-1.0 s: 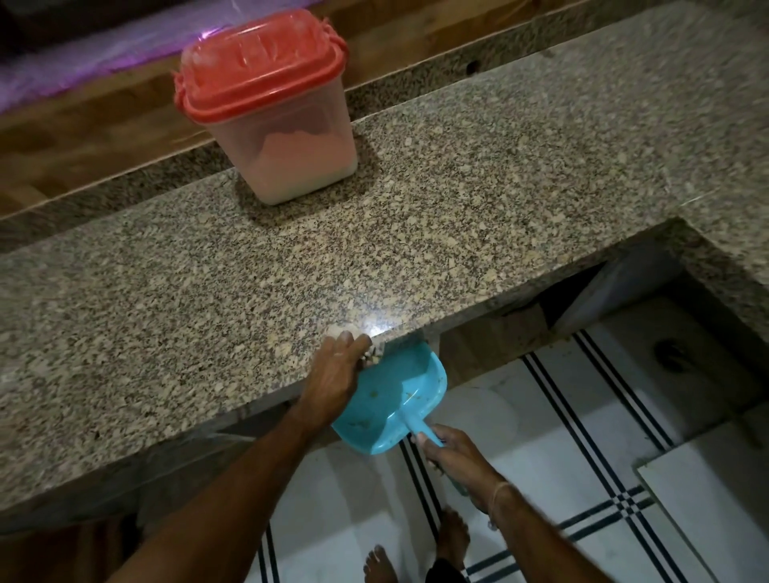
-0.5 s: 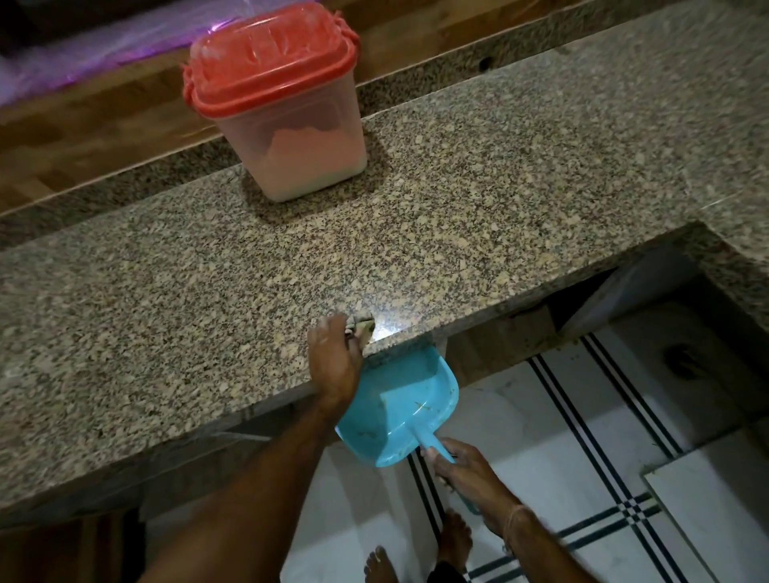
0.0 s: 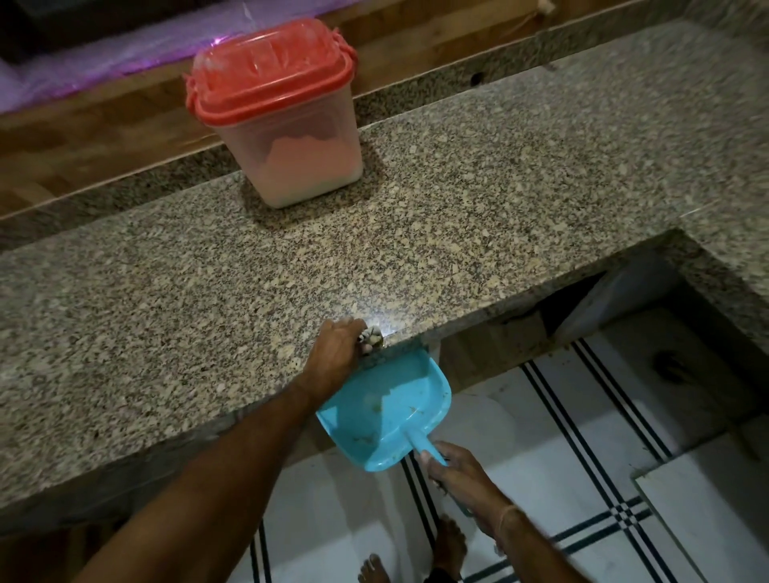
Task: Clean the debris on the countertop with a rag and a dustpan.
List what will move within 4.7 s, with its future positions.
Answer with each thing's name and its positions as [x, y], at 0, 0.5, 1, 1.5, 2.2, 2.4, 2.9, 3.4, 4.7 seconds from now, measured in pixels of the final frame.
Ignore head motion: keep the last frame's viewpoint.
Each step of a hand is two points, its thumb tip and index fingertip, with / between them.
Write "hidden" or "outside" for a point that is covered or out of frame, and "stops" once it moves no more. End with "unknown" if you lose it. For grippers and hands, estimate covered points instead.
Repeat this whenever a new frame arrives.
blue plastic dustpan: [388, 410] [388, 407] [387, 410] [393, 406] [368, 447] [300, 487] outside outside outside
white patterned rag: [368, 339] [340, 339] [377, 338] [349, 334] [299, 445] [179, 540] outside outside outside
left hand: [361, 340]/[362, 336] [334, 333]/[335, 330] [379, 341]/[382, 329] [344, 339]/[349, 331] [304, 446]/[306, 444] [178, 528]/[174, 524] outside outside outside
right hand: [421, 450]/[413, 453] [418, 448]/[409, 447] [415, 452]/[409, 457] [416, 452]/[414, 462] [364, 520]/[363, 532] [277, 578]/outside outside outside outside

